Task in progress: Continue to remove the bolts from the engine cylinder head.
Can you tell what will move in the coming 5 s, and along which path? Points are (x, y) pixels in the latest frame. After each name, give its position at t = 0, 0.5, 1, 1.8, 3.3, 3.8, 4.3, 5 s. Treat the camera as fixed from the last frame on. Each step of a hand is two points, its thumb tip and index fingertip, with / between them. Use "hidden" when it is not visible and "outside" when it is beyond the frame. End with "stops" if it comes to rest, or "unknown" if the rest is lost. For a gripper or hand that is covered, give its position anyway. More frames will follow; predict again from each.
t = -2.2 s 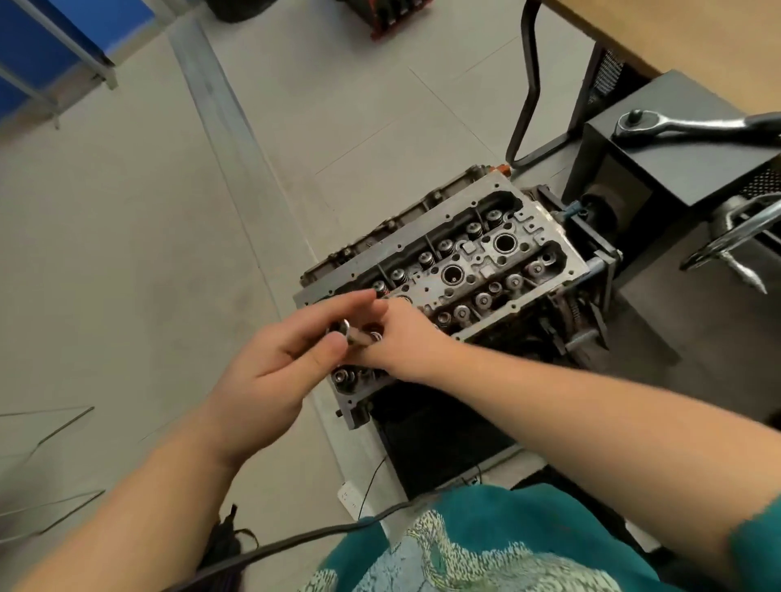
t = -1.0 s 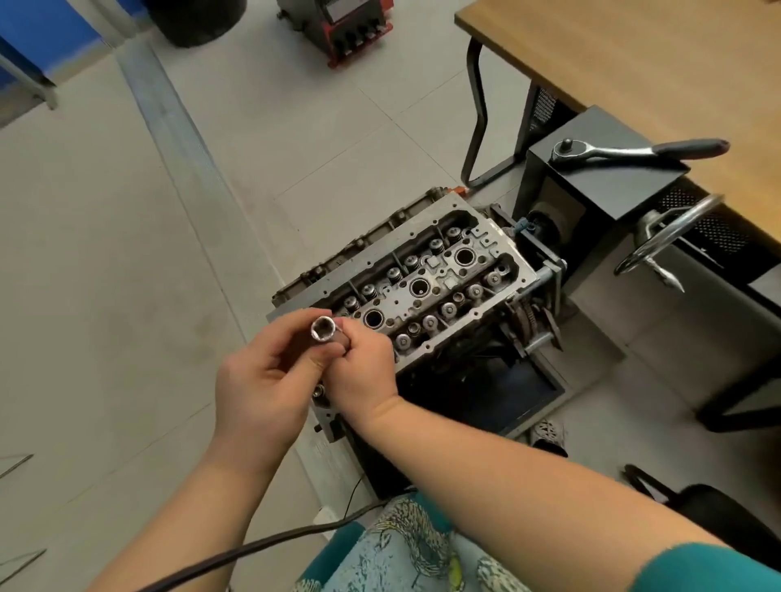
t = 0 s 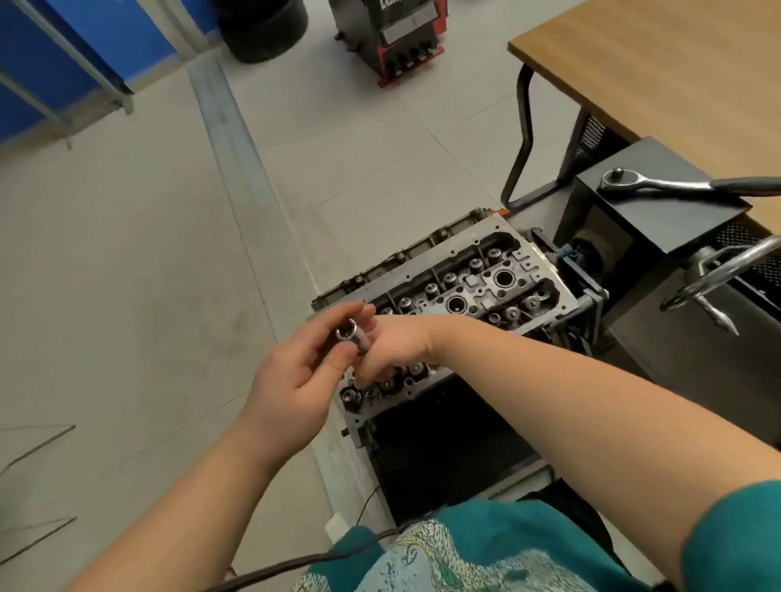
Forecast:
left hand: (352, 348)/(364, 302) (372, 349)/(375, 315) (358, 354)/(384, 313) (356, 355)/(383, 329) (372, 345)/(353, 324) (363, 347)/(373, 321) (349, 340)/(369, 295) (348, 350)/(366, 317)
right hand: (351, 380)/(362, 371) (350, 343)/(350, 344) (344, 367)/(333, 350) (341, 367)/(339, 361) (335, 376)/(365, 378) (351, 350)/(348, 340) (336, 357)/(347, 350) (346, 377)/(360, 370)

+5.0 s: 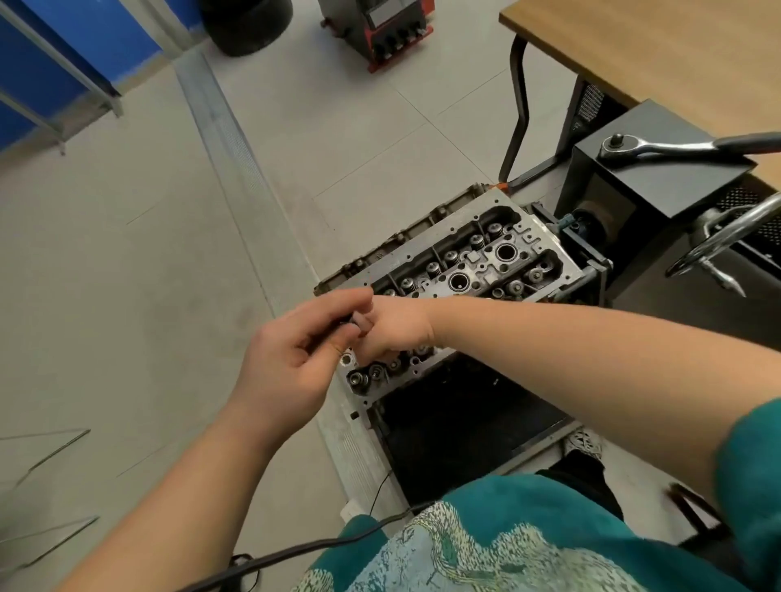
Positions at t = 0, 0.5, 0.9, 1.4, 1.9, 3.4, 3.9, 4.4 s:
chrome socket extension with bit: (360, 323) (350, 318) (361, 323) (354, 321) (388, 304) (347, 309) (354, 315) (360, 320)
left hand: (354, 328)/(370, 293) (381, 322)/(356, 299) (353, 333)/(374, 295) (359, 327)/(341, 288) (401, 347)/(409, 336) unknown
right hand: (353, 358)/(368, 350) (352, 324)/(369, 349) (348, 343)/(343, 342) (343, 353)/(372, 356) (334, 309)/(354, 319) (338, 334)/(377, 298) (361, 320)/(358, 324) (421, 271)/(403, 264)

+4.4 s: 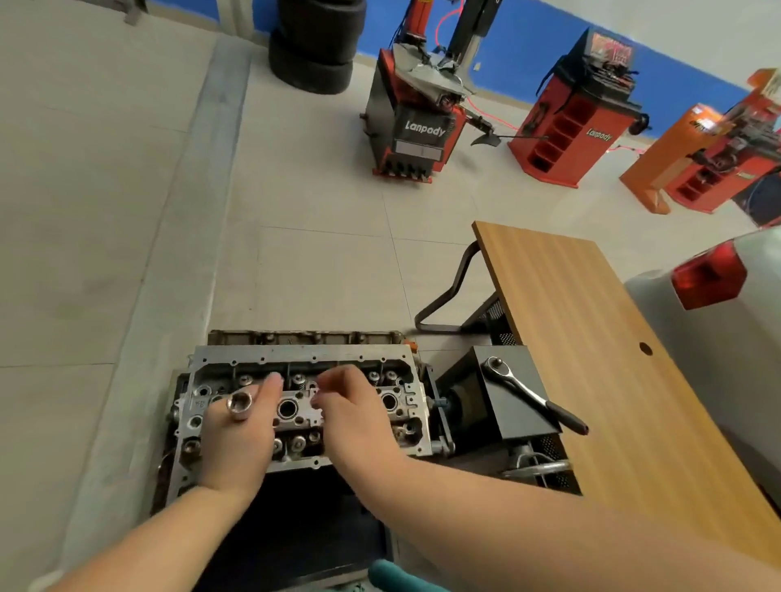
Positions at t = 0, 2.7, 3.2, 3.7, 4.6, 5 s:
chrome socket extension with bit: (240, 404) (260, 410) (242, 404) (222, 417) (236, 406) (247, 410)
left hand: (276, 373)/(276, 414) (276, 417)/(263, 387) (246, 416)/(266, 391) (266, 416)/(237, 395) (241, 425)/(264, 388) (275, 425)/(259, 397)

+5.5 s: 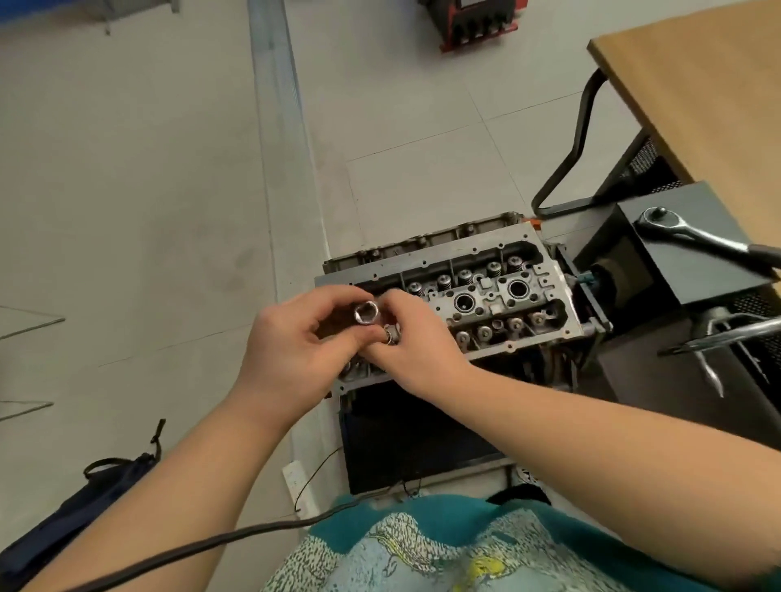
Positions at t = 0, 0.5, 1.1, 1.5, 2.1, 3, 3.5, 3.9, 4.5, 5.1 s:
chrome socket extension with bit: (370, 316) (385, 310) (374, 304) (383, 299) (368, 314) (394, 300) (392, 300) (372, 298) (381, 316) (363, 312)
left hand: (378, 330)/(372, 299) (374, 324)/(397, 285) (372, 321)/(396, 276) (376, 315)/(382, 285) (362, 331)/(378, 307) (381, 315)/(389, 285) (375, 307)/(406, 281) (373, 317)/(374, 285) (373, 337)/(393, 297) (378, 325)/(365, 281)
right hand: (354, 338)/(364, 321) (376, 345)/(375, 337) (371, 333)/(382, 341) (367, 324)/(388, 331) (369, 344)/(377, 342) (372, 324)/(369, 316) (371, 313)/(356, 301) (351, 322)/(360, 335) (381, 344)/(381, 347) (367, 337)/(378, 339)

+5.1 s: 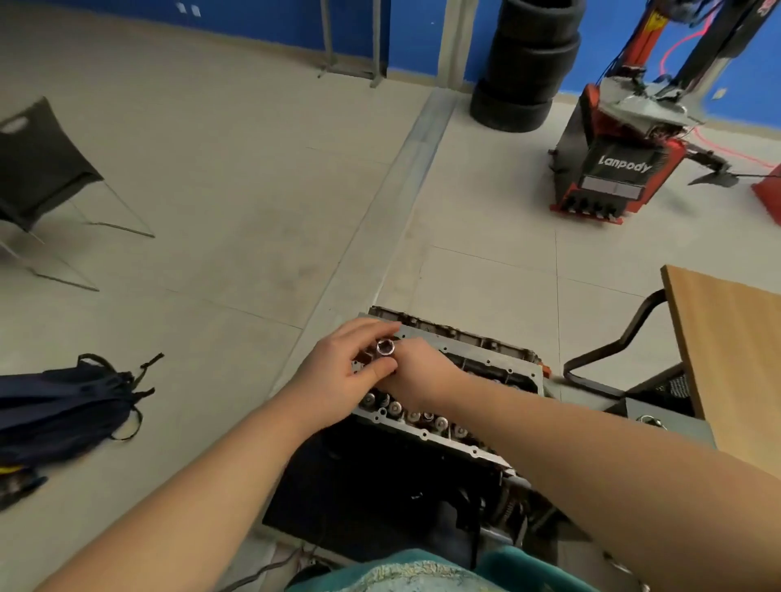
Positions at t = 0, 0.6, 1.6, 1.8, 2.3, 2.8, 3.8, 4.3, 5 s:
chrome socket extension with bit: (384, 349) (388, 342) (468, 358) (477, 367) (438, 363) (412, 362) (383, 354) (391, 373) (396, 358)
left hand: (390, 361)/(399, 328) (404, 347)/(396, 329) (371, 392)/(393, 395) (371, 393)/(387, 395) (378, 378)/(388, 358) (378, 401)/(383, 384) (388, 396)/(387, 389) (393, 402)/(386, 390) (392, 392)/(399, 378)
right hand: (375, 369)/(382, 376) (377, 371)/(386, 383) (450, 365)/(445, 359) (453, 373)/(451, 366) (418, 367)/(417, 362) (387, 368)/(389, 362) (371, 352)/(385, 348) (381, 351)/(390, 354) (360, 335)/(386, 335)

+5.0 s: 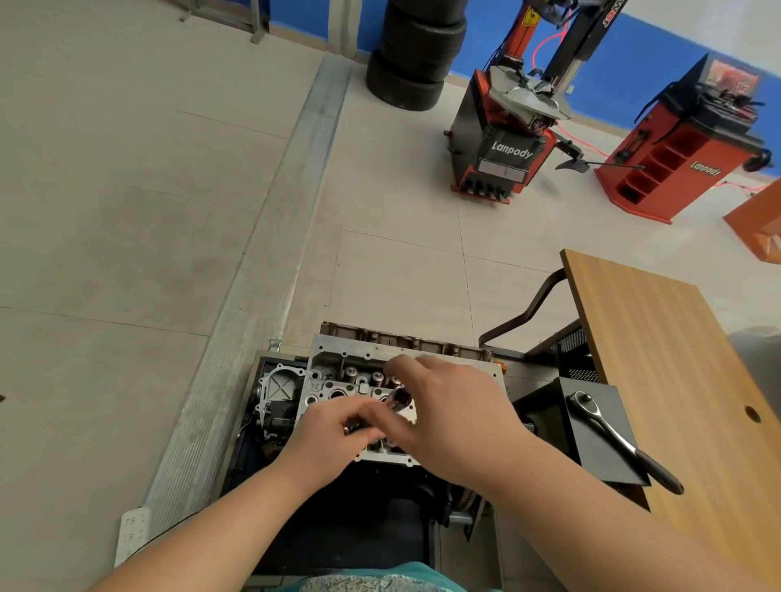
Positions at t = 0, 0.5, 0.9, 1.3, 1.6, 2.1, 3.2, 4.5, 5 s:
chrome socket extension with bit: (393, 402) (380, 412) (377, 416) (379, 415) (383, 410) (398, 404) (454, 411) (392, 404) (390, 403)
left hand: (380, 430)/(389, 415) (386, 430)/(382, 416) (386, 430)/(384, 412) (386, 430)/(381, 411) (372, 429)/(395, 423) (352, 431)/(362, 412) (359, 428)/(367, 426) (359, 436)/(358, 426) (376, 433)/(388, 407)
right hand: (370, 396)/(390, 384) (375, 396)/(393, 394) (374, 402)/(397, 401) (373, 403)/(389, 397) (365, 417)/(369, 378) (414, 401)/(401, 378) (469, 409)/(460, 380) (403, 405)/(393, 383) (376, 396)/(386, 392)

